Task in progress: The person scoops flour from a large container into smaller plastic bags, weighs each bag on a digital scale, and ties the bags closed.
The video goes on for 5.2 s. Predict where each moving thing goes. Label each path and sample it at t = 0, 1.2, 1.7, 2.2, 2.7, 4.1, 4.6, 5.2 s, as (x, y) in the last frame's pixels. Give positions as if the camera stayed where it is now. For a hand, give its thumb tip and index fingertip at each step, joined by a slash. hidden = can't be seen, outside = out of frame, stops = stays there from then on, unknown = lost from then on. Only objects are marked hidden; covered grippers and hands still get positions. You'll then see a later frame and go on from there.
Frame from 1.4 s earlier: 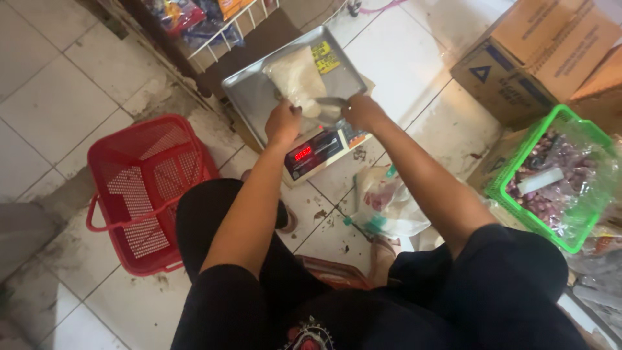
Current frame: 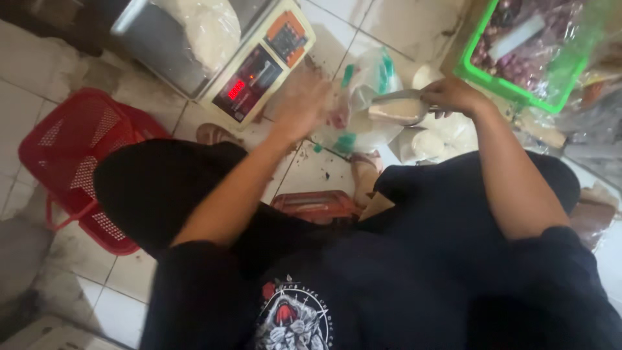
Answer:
clear plastic bag of flour: (207, 31) (207, 31) (207, 31) (207, 31) (196, 20) (197, 21) (208, 35) (215, 40)
metal scoop: (398, 108) (353, 121) (357, 107) (361, 119) (300, 104) (235, 60) (279, 68) (376, 104)
white plastic bag with red and green print: (364, 102) (355, 95) (355, 88) (354, 95) stops
left hand: (328, 117)/(328, 84) (326, 103)/(319, 104) (320, 71)/(317, 58) (266, 66)/(256, 66) (211, 61)/(171, 55) (189, 58)/(186, 58) (203, 63)/(187, 63) (215, 75)/(191, 67)
right hand: (421, 101)/(420, 102) (360, 126)/(363, 120) (373, 112)/(369, 112) (379, 112)/(373, 111) (329, 96)/(320, 93) (263, 63)/(262, 69) (307, 70)/(300, 68) (404, 99)/(399, 99)

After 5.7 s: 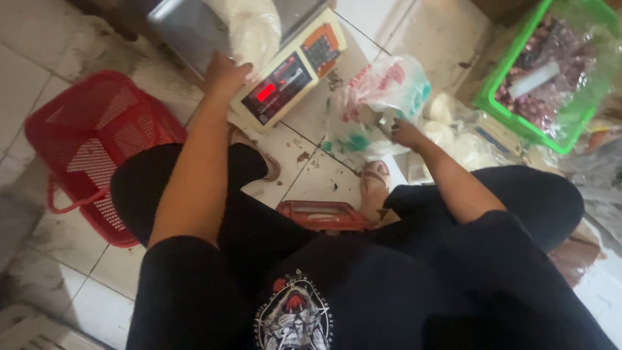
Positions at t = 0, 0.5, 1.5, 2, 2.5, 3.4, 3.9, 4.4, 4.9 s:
clear plastic bag of flour: (251, 27) (244, 17) (233, 13) (241, 13) (248, 31) (237, 31) (247, 38) (244, 35) (238, 28)
metal scoop: (377, 120) hidden hidden hidden hidden (367, 132) (384, 134) (380, 129) (383, 127)
left hand: (251, 66)/(228, 57) (246, 67)/(223, 62) (228, 47)/(230, 57) (251, 67)/(231, 67) (252, 83)/(233, 81) (198, 56)/(205, 61) (239, 81)/(239, 88) (247, 94)/(228, 87) (245, 91)/(225, 83)
right hand: (382, 135)/(389, 122) (278, 58)/(294, 51) (283, 43)/(286, 56) (282, 72)/(281, 72) (382, 137)/(381, 140) (375, 153)/(378, 149) (387, 148)/(384, 137) (392, 148)/(392, 147) (410, 146)/(407, 147)

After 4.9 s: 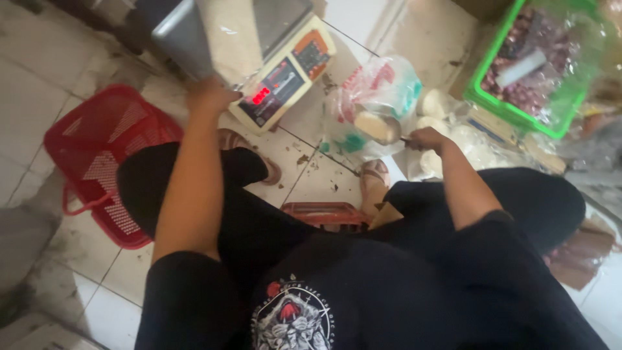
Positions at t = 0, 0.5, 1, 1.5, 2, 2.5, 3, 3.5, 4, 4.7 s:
clear plastic bag of flour: (231, 39) (232, 39) (225, 44) (213, 34) (206, 29) (193, 18) (195, 21) (207, 32) (215, 40) (217, 39)
metal scoop: (379, 127) (344, 115) (277, 107) (253, 73) (235, 62) (208, 47) (194, 41) (207, 58) (245, 67) (315, 83)
left hand: (241, 98)/(222, 92) (219, 78)/(218, 77) (210, 56)/(211, 59) (208, 52)/(208, 55) (195, 42)/(196, 51) (180, 38)/(183, 43) (168, 53)/(170, 58) (182, 72)/(181, 74) (193, 73)/(185, 62) (201, 82)/(185, 69)
right hand: (407, 144)/(404, 146) (383, 132)/(376, 133) (325, 121)/(318, 120) (292, 90)/(290, 91) (278, 71)/(277, 65) (240, 58)/(241, 55) (216, 46)/(226, 47) (233, 63)/(240, 61) (289, 79)/(284, 66) (359, 105)/(354, 92)

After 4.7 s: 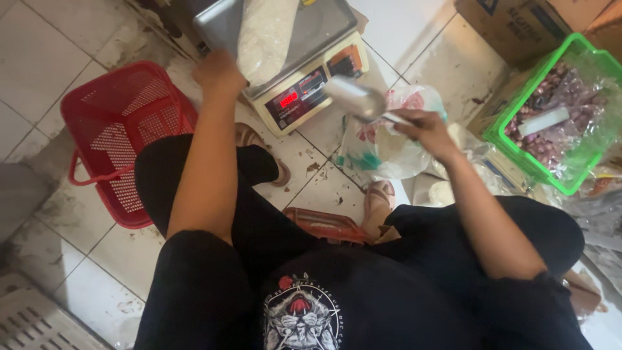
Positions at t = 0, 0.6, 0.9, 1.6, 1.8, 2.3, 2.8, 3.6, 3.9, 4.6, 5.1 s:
clear plastic bag of flour: (265, 39) (260, 41) (257, 41) (261, 45) (261, 40) (263, 45) (278, 43) (265, 40) (263, 40) (263, 40) (263, 50)
metal scoop: (357, 99) (260, 88) (259, 83) (269, 90) (274, 89) (341, 78) (370, 101) (275, 91) (268, 88) (265, 80) (314, 88)
left hand: (242, 77)/(228, 63) (230, 71)/(229, 71) (232, 79)/(231, 77) (225, 80)/(226, 80) (227, 80)/(227, 77) (240, 69)/(236, 56) (262, 77)/(245, 65) (230, 72)/(229, 74) (230, 73)/(231, 74) (227, 69)/(230, 70) (233, 65)/(234, 59)
right hand: (397, 129)/(393, 114) (291, 113)/(290, 101) (290, 105)/(286, 95) (299, 119)/(300, 107) (306, 121)/(305, 107) (375, 119)/(371, 104) (402, 140)/(398, 125) (316, 118)/(312, 105) (303, 114)/(302, 102) (303, 106)/(301, 93) (354, 123)/(347, 108)

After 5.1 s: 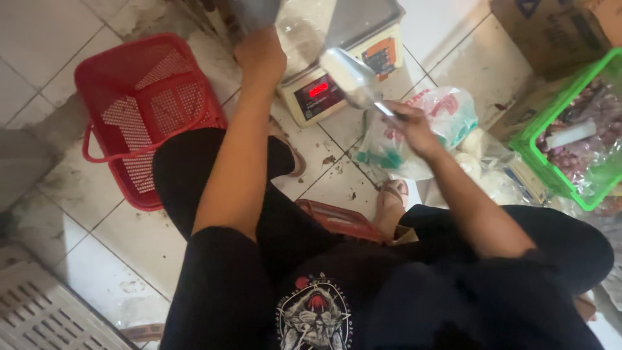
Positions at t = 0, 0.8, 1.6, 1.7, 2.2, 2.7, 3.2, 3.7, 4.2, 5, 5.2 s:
clear plastic bag of flour: (303, 31) (325, 19) (306, 28) (305, 27) (305, 27) (308, 28) (305, 27) (304, 31) (306, 30) (324, 31) (319, 26)
metal scoop: (352, 79) (413, 119) (308, 67) (309, 64) (311, 74) (429, 109) (340, 91) (309, 64) (311, 66) (441, 131) (446, 159)
left hand: (270, 44)/(271, 37) (318, 62)/(309, 54) (264, 72)/(262, 72) (267, 68)/(262, 68) (267, 68)/(265, 63) (284, 64)/(278, 47) (269, 62)/(265, 55) (268, 69)/(265, 69) (268, 69)/(267, 66) (314, 68)/(305, 53) (314, 73)/(306, 53)
right hand: (388, 120)/(382, 104) (451, 155)/(446, 139) (341, 95)/(339, 79) (342, 95)/(339, 79) (349, 105)/(347, 89) (463, 146)/(458, 131) (381, 120)/(377, 104) (341, 94)/(334, 81) (347, 98)/(346, 80) (483, 161)/(477, 145) (493, 178)/(485, 165)

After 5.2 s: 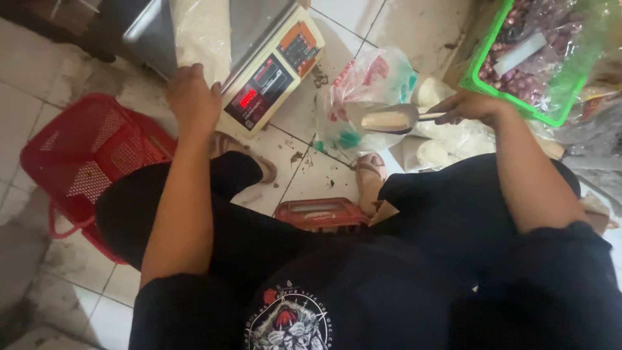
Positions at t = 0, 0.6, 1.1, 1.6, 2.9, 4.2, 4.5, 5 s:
clear plastic bag of flour: (203, 39) (199, 42) (198, 23) (232, 21) (443, 219) (353, 203) (356, 197) (387, 155)
metal scoop: (391, 120) (356, 114) hidden hidden hidden (442, 163) (442, 163) hidden
left hand: (219, 85)/(202, 69) (199, 92)/(177, 82) (186, 85)/(190, 84) (189, 8)/(200, 10) (398, 189)/(396, 206) (367, 212)/(377, 180) (352, 185)/(361, 162) (390, 165)/(396, 135)
right hand: (439, 123)/(430, 112) (358, 127)/(362, 124) (215, 68)/(229, 42) outside (501, 241)/(526, 163) (351, 218)/(337, 204) (407, 201)/(384, 189) (398, 151)/(388, 146)

